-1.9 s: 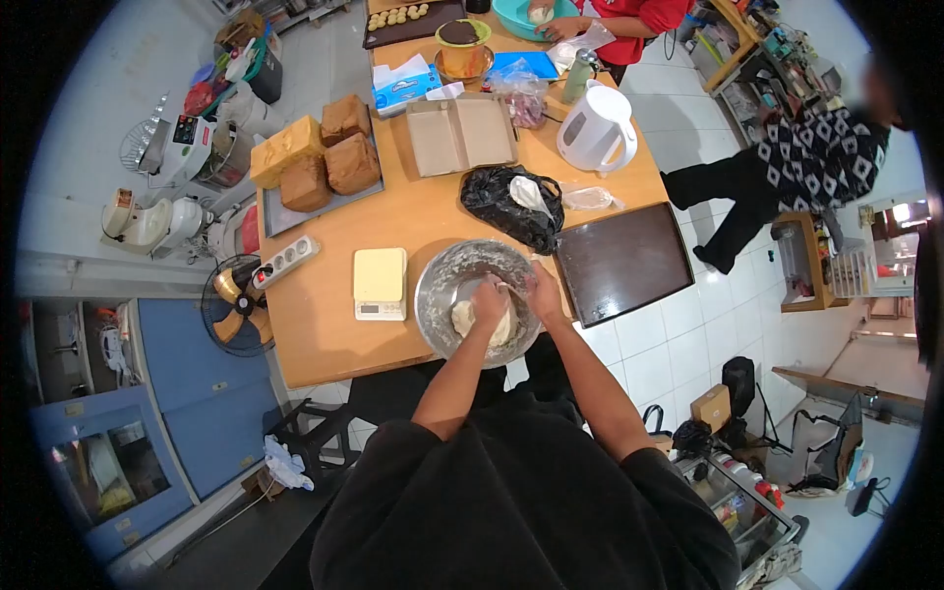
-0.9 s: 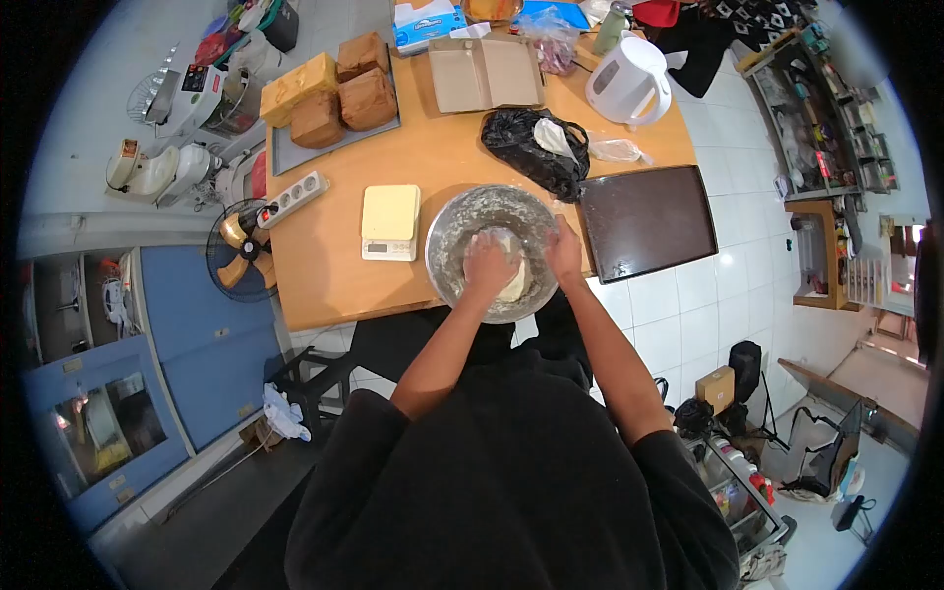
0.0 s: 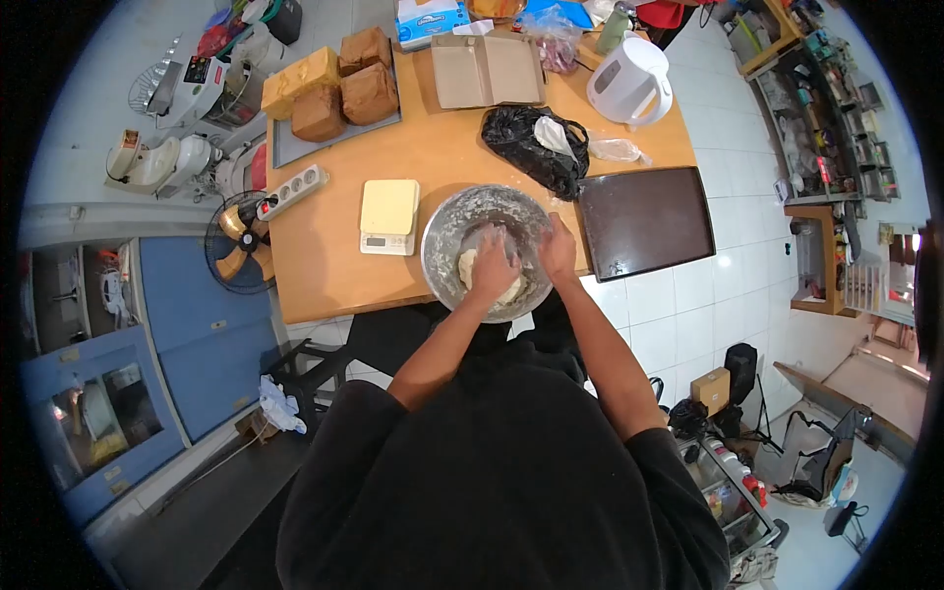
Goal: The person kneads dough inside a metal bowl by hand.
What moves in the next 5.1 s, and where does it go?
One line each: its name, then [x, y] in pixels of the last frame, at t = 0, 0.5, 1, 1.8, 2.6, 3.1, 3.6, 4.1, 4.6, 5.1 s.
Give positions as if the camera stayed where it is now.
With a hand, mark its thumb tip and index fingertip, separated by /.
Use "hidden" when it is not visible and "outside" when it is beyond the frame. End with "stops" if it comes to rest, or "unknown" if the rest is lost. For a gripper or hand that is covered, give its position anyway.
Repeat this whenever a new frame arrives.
lump of white dough: [490, 273] [490, 275] [493, 275] [492, 277] [494, 255] [498, 246] [487, 249] [490, 265] [496, 258] [496, 251]
left hand: [515, 251]/[504, 231] [524, 263]/[517, 260] [484, 235]/[488, 245] [511, 261]/[498, 237] [515, 231]/[498, 213] [507, 209]/[496, 206] [518, 257]/[518, 237] [475, 248]/[466, 260] [483, 223]/[475, 224] [482, 212]/[476, 218]

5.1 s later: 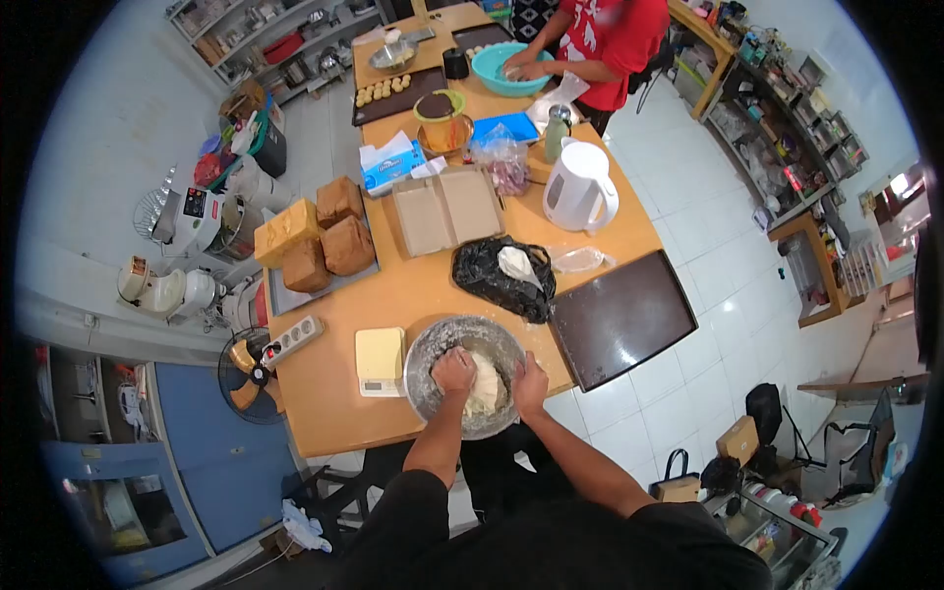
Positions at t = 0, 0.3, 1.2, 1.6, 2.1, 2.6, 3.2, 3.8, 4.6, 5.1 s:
lump of white dough: [481, 383] [480, 383] [487, 396] [481, 406] [493, 411] [489, 400] [488, 396] [471, 401] [492, 419] [493, 412]
metal mixing bowl: [466, 378] [466, 378] [463, 387] [464, 388] [473, 390] stops
left hand: [462, 350]/[459, 356] [458, 343]/[458, 356] [486, 368]/[470, 354] [488, 389]/[487, 387] [479, 383]/[471, 385] [483, 372]/[473, 361] [482, 364]/[477, 361] [514, 382]/[496, 362] [466, 385]/[463, 392] [480, 374]/[477, 378]

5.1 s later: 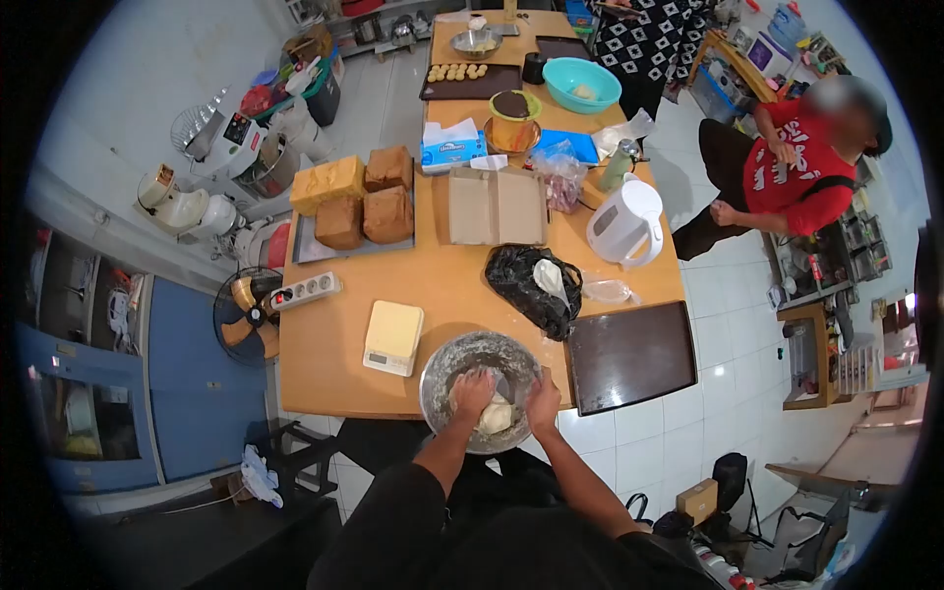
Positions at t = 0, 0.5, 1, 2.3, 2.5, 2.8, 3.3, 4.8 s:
lump of white dough: [491, 413] [488, 393] [480, 396] [487, 395] [490, 400] [492, 400] [505, 409] [496, 394]
left hand: [489, 374]/[483, 377] [487, 352]/[477, 343] [518, 397]/[514, 383] [484, 380]/[482, 368] [484, 395]/[490, 373] [484, 404]/[488, 374] [510, 422]/[506, 391] [510, 371]/[500, 363]

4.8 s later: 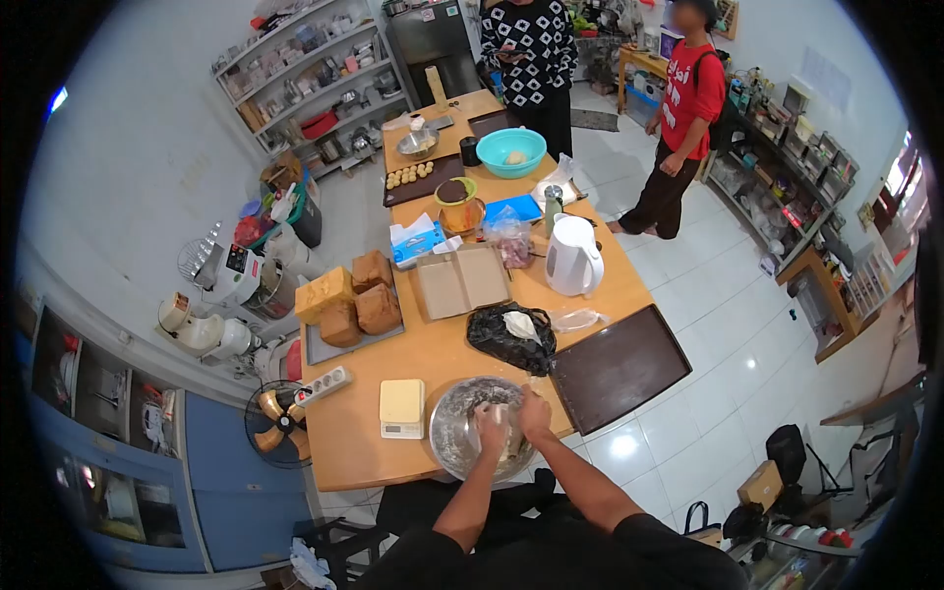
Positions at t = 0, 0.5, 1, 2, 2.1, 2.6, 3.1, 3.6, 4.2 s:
left hand: [503, 410]/[494, 406] [516, 430]/[513, 422] [513, 422]/[500, 412] [501, 426]/[486, 416] [506, 417]/[490, 404] [513, 434]/[506, 421] [525, 429]/[503, 399] [511, 432]/[506, 418] [488, 446]/[474, 444]

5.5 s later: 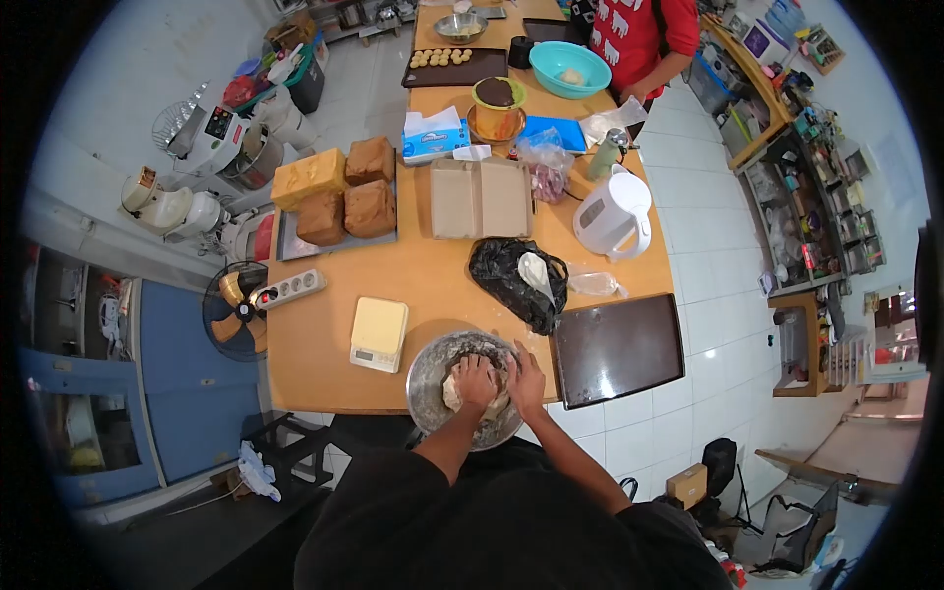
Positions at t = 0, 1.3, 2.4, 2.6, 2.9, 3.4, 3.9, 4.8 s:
lump of white dough: [472, 391] [479, 378] [491, 380] [491, 386] [478, 384] [480, 391] [472, 386] [478, 383]
left hand: [493, 370]/[486, 364] [492, 351]/[483, 349] [461, 353]/[462, 354] [492, 367]/[485, 364] [482, 368]/[478, 367] [522, 325]/[521, 318] [493, 372]/[480, 357] [492, 370]/[479, 352]
right hand: [512, 358]/[518, 343] [531, 384]/[536, 369] [534, 374]/[537, 361] [533, 378]/[537, 362] [526, 381]/[528, 363] stops

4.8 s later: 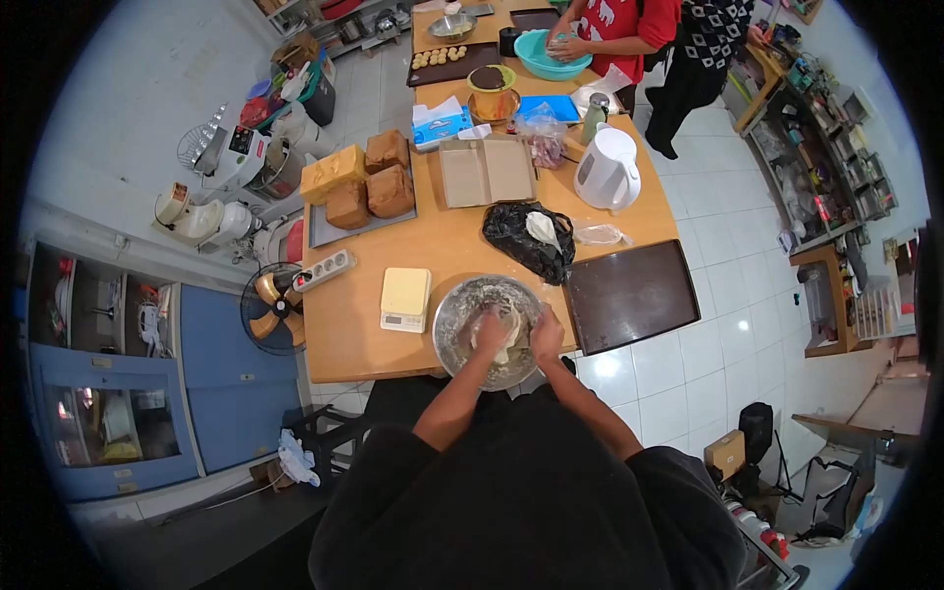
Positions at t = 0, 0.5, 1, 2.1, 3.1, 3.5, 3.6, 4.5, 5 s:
lump of white dough: [497, 332] [503, 349] [493, 344] [490, 346] [491, 351] [493, 355] [494, 356] [494, 344] [495, 342]
left hand: [510, 319]/[497, 305] [514, 343]/[513, 334] [514, 327]/[503, 300] [523, 345]/[512, 324] [521, 339]/[501, 320] [519, 353]/[518, 347] [515, 354]/[515, 353] [511, 348]/[494, 318] [513, 346]/[500, 330]

